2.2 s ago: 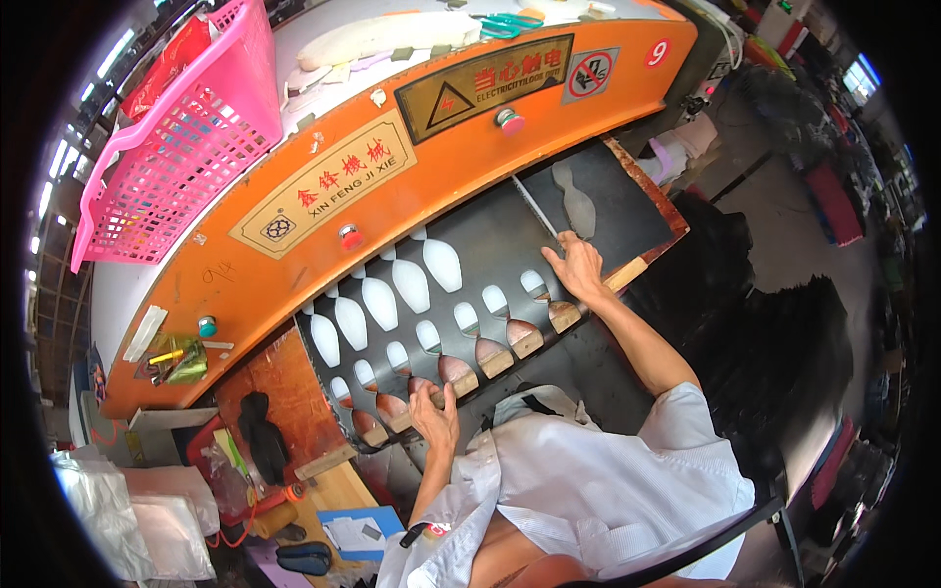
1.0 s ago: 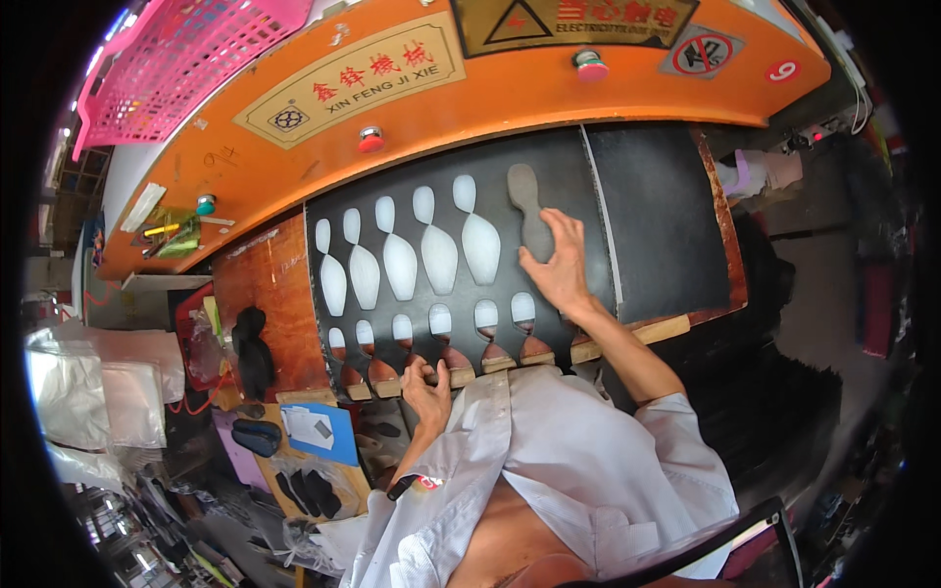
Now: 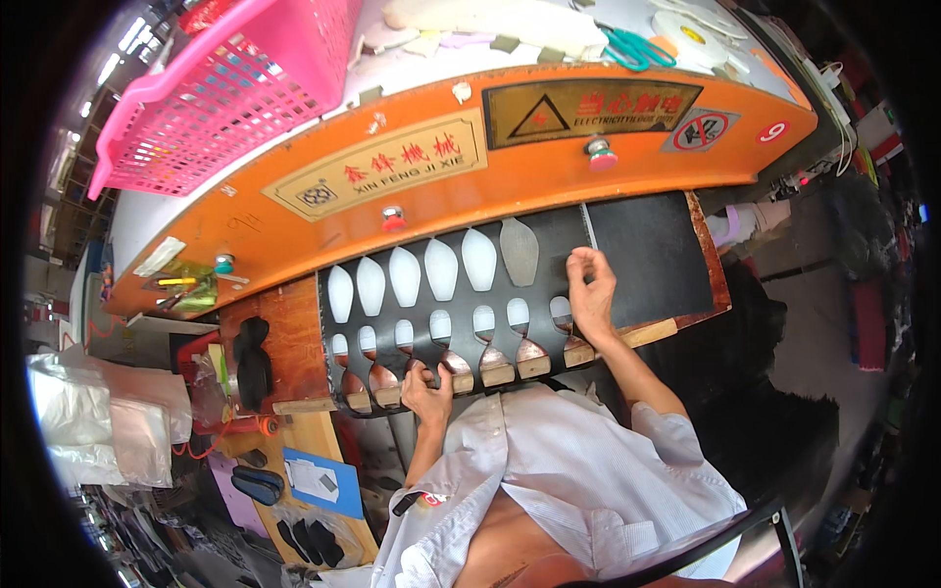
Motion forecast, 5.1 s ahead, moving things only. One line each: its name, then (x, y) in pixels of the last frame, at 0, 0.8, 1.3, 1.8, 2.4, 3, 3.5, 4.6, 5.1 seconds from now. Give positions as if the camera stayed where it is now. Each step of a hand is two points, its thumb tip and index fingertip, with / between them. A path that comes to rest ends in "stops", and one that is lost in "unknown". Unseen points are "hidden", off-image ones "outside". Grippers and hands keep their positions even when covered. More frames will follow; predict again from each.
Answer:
grey insole-shaped cutting die: (518, 243) hidden hidden (522, 269) (577, 286) (554, 261) hidden (560, 265) (560, 337)
black sheet with insole cutouts: (456, 290) (472, 252) (450, 276) (467, 315) (467, 315) (470, 310) (463, 283) (482, 320) (516, 343)
wooden sliding press table: (463, 301) (485, 274) (468, 294) (483, 323) (483, 323) (483, 315) (510, 274) (517, 289) (491, 332)
left hand: (440, 366)/(427, 367) (419, 292)/(404, 296) (424, 298)/(411, 301) (478, 319)/(468, 287) (522, 336)/(506, 302) (455, 375)/(453, 368) (433, 293)/(429, 294) (463, 354)/(455, 338) (551, 364)/(540, 330)
right hand: (570, 258)/(574, 254) (552, 253)/(558, 244) (533, 286)/(547, 269) (527, 307)/(550, 275) (574, 324)/(591, 286) (554, 270)/(573, 247) (587, 231)/(591, 229) (593, 322)/(608, 311) (548, 369)/(570, 335)

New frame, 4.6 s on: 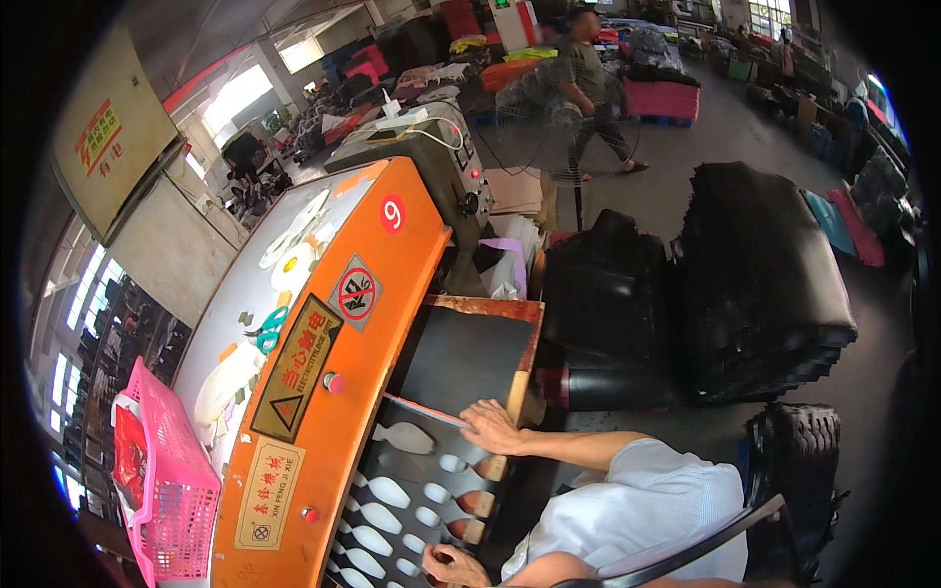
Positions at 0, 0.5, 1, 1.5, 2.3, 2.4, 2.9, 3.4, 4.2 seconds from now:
grey insole-shaped cutting die: (404, 437) (453, 464) (504, 391) (492, 384) stops
black sheet with insole cutouts: (404, 507) (435, 496) (435, 496) (445, 509) (431, 517) (432, 516) (425, 512) (427, 496) (429, 510)
wooden sliding press table: (426, 470) (461, 515) stops
thin bunch of black insoles: hidden hidden (484, 465) (484, 465) (484, 465) (484, 465) (520, 471) (384, 484) (384, 505)
left hand: (426, 533)/(416, 531) (467, 481)/(440, 475) (479, 519)/(457, 516) (495, 566)/(500, 572) (538, 572)/(551, 574) (548, 576)/(555, 576) (535, 484)/(513, 450) (390, 496)/(381, 479) (373, 503)/(383, 491)
right hand: (464, 433)/(463, 418) (473, 485)/(461, 455) (520, 415)/(515, 390) (525, 449)/(527, 435) (544, 453)/(555, 444) (554, 453)/(562, 446) (532, 458)/(535, 456) (530, 472)/(535, 467) (518, 490)/(527, 493)

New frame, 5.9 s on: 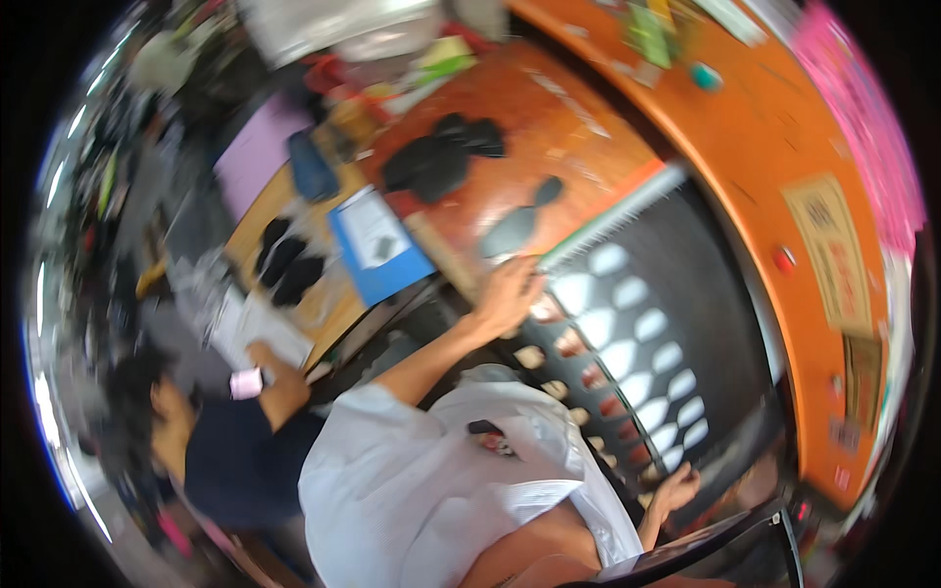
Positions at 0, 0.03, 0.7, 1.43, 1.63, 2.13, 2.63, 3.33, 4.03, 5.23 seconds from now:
grey insole-shaped cutting die: (715, 471) (715, 471) (715, 471) (713, 458) (721, 451) (677, 320) (677, 320) (652, 252) (646, 236) hidden
black sheet with insole cutouts: (654, 331) (654, 330) (659, 339) (661, 357) (664, 353) (665, 343) (662, 346) (672, 332) (672, 332) (731, 300)
wooden sliding press table: (625, 287) (625, 287) (625, 287) (625, 287) (625, 287) (625, 287) (625, 287) (625, 287) (625, 287) (670, 286)
left hand: (544, 278)/(540, 258) (543, 278)/(537, 261) (598, 218)/(577, 220) (574, 237)/(553, 234) (573, 240)/(553, 236) (604, 234)/(582, 232) (655, 196)/(655, 183) (585, 245)/(603, 232) (591, 243)/(612, 228) (633, 250)/(626, 243)
right hand: (688, 463)/(692, 471) (684, 467)/(684, 476) (717, 430)/(705, 444) (693, 463)/(711, 469) (697, 454)/(716, 458) (648, 343)/(684, 332) (648, 346)/(684, 333) (616, 275)/(653, 264) (609, 248)/(643, 243) (798, 378)/(793, 379)

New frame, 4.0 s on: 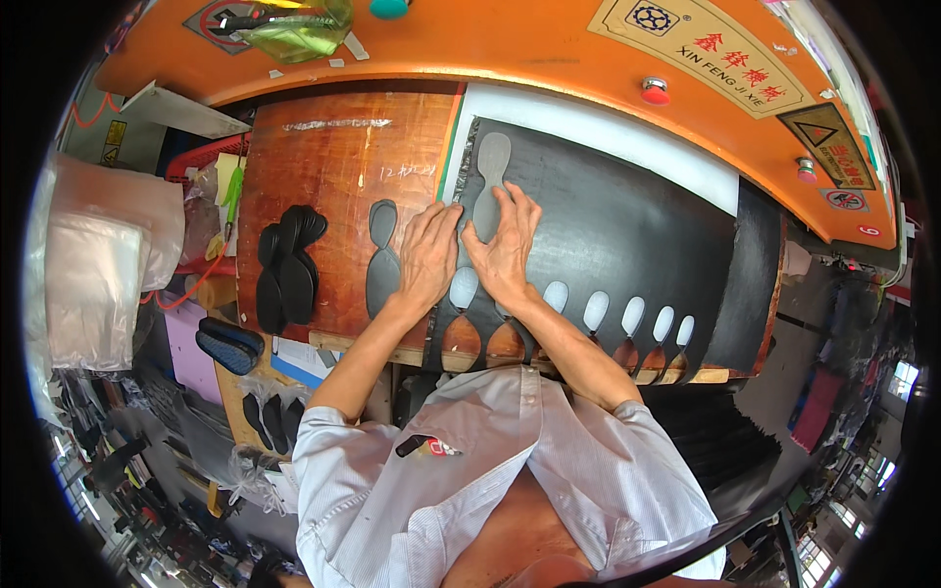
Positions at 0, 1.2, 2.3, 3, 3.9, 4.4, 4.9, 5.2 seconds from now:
grey insole-shaped cutting die: (490, 188) hidden (500, 137) (560, 203) (571, 136) stops
black sheet with insole cutouts: (588, 247) (622, 179) (613, 240) (613, 240) (620, 196) (635, 178) (618, 188) (608, 217)
wooden sliding press table: (559, 235) (575, 191) (577, 235) (577, 235) (580, 202) (602, 189) (584, 197) (575, 218)
left hand: (451, 235)/(456, 207) (498, 198)/(487, 197) (463, 229)/(464, 210) (459, 232)/(451, 192) (435, 216)/(432, 214) (437, 170)/(435, 172) (441, 178)/(435, 176) (447, 228)/(436, 208)
right hand: (471, 224)/(497, 190) (759, 180)/(754, 182) (598, 242)/(615, 228) (537, 251)/(566, 212) (779, 170)/(774, 169) (731, 226)/(729, 232) (720, 240)/(712, 248) (703, 271)/(715, 271)

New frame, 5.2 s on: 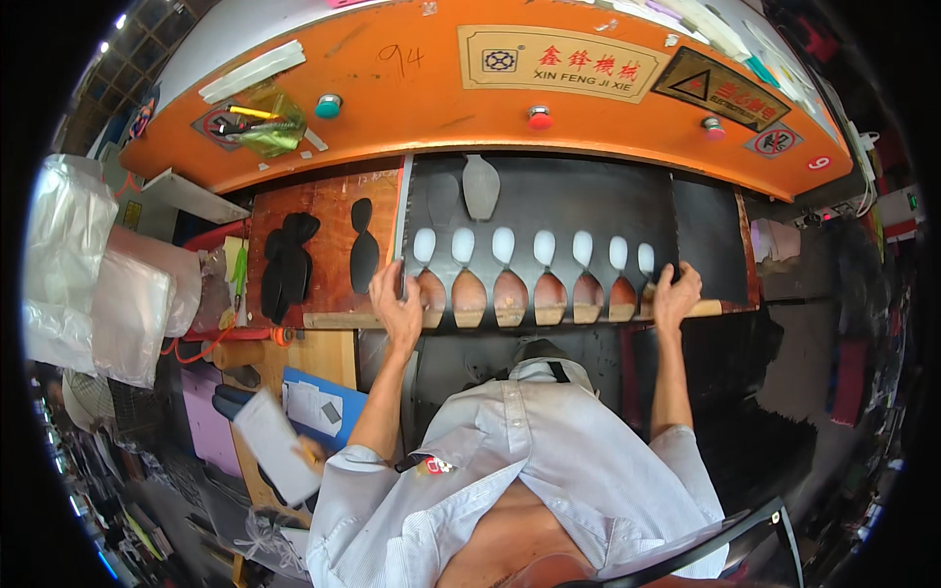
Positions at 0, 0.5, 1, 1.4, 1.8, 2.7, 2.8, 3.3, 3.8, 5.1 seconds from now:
grey insole-shaped cutting die: (479, 184) (491, 215) (513, 204) (508, 205) (508, 205) (494, 224) (493, 226) (488, 235) (561, 181) hidden
black sheet with insole cutouts: (541, 232) (542, 263) (542, 263) (532, 252) (530, 210) (537, 191) (539, 194) (541, 253) (541, 253) (528, 231)
wooden sliding press table: (518, 243) (517, 261) (517, 261) (503, 257) (493, 211) (505, 198) (507, 202) (505, 247) (505, 247) (494, 244)
left hand: (412, 273)/(402, 258) (464, 253)/(461, 217) (451, 284)/(455, 261) (484, 323)/(472, 312) (500, 249)/(487, 249) (508, 219)/(495, 222) (509, 231)/(496, 234) (515, 224)/(507, 193) (505, 248)/(504, 219) (500, 251)/(486, 252)
right hand: (660, 264)/(673, 261) (491, 264)/(506, 234) (509, 280)/(530, 242) (539, 229)/(554, 209) (711, 128)/(710, 128) (610, 228)/(617, 224) (612, 239)/(619, 233) (522, 244)/(542, 211) (581, 263)/(594, 230) (685, 198)/(686, 190)

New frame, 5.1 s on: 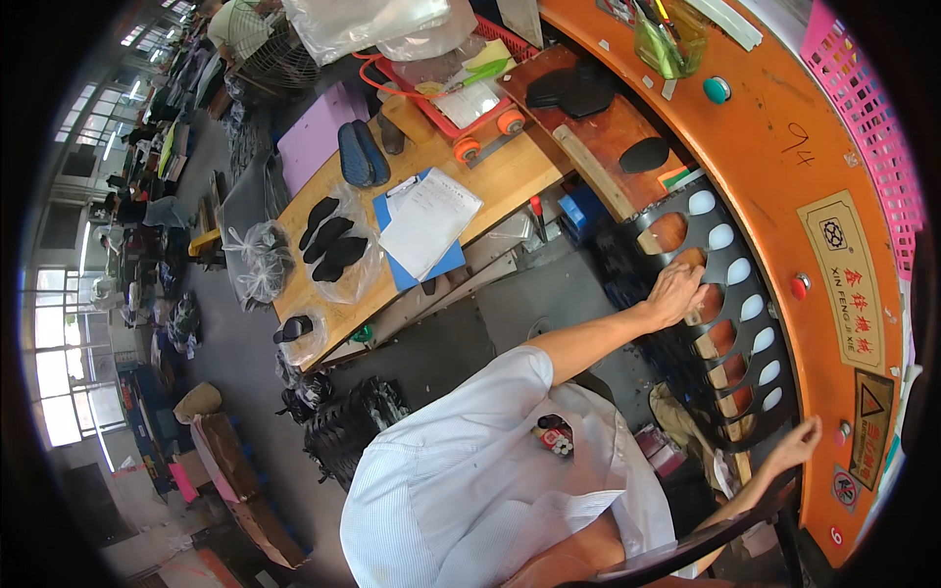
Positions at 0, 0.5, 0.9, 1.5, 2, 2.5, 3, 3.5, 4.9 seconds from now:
black sheet with insole cutouts: (732, 301) (741, 304) (743, 309) (759, 310) stops
wooden sliding press table: (706, 279) (712, 277) (714, 281) (727, 283) stops
left hand: (704, 289)/(696, 277) (719, 291)/(710, 282) (720, 296)/(715, 288) (717, 306)/(715, 292) (716, 308)/(713, 295) (712, 310)/(712, 293) (711, 310)/(712, 296) (717, 307)/(712, 295) (717, 305)/(712, 296)
right hand: (812, 417)/(816, 414) (738, 376)/(747, 375) (737, 387)/(745, 384) (736, 401)/(745, 396) stops

